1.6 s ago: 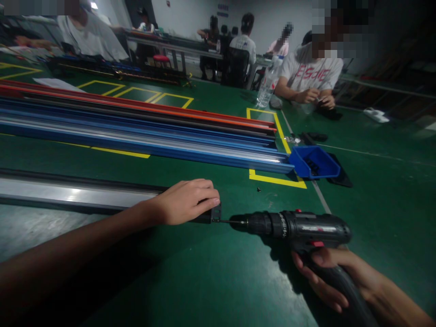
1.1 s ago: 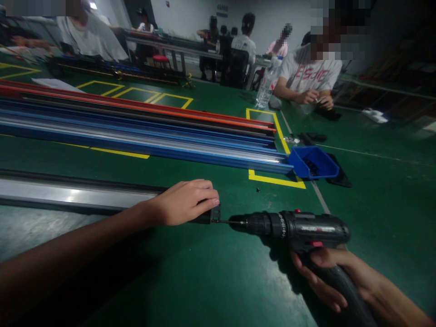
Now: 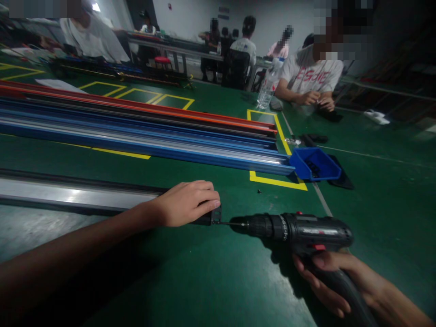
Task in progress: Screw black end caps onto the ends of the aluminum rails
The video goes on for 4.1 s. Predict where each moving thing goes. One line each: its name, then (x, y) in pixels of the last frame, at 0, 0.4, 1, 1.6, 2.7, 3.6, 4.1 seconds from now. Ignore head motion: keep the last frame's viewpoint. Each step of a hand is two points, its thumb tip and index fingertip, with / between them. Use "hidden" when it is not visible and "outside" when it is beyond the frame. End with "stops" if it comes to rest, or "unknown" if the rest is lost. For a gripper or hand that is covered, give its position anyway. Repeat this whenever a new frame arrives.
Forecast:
left hand: (219, 203)/(215, 208) (219, 203)/(216, 209) (219, 203)/(216, 209) (220, 203)/(216, 209) (219, 202)/(216, 208) (218, 207)/(216, 209) (209, 227)/(212, 217)

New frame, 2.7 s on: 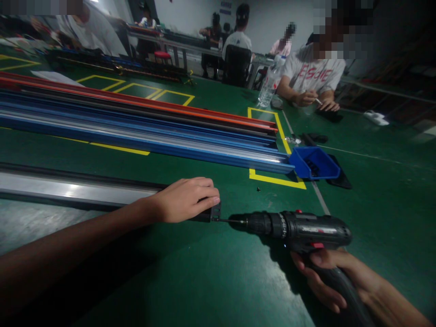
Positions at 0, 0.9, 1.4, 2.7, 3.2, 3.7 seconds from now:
left hand: (218, 200)/(215, 205) (218, 204)/(215, 206) (208, 224)/(211, 214) stops

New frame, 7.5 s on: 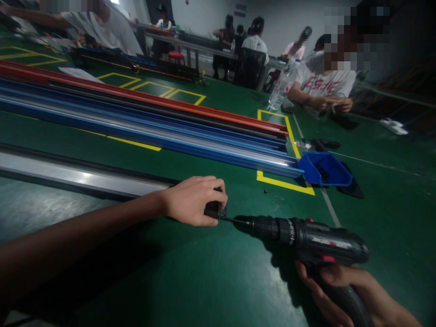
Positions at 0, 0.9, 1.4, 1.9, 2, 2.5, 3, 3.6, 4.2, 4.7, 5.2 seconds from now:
right hand: (324, 274)/(304, 275) (321, 270)/(300, 272) (321, 269)/(303, 272) (321, 269)/(300, 271) (320, 268)/(300, 271) (320, 269)/(298, 268) (318, 266)/(303, 275) (318, 266)/(304, 275) (318, 268)/(307, 276) (320, 268)/(302, 273) (321, 270)/(302, 273)

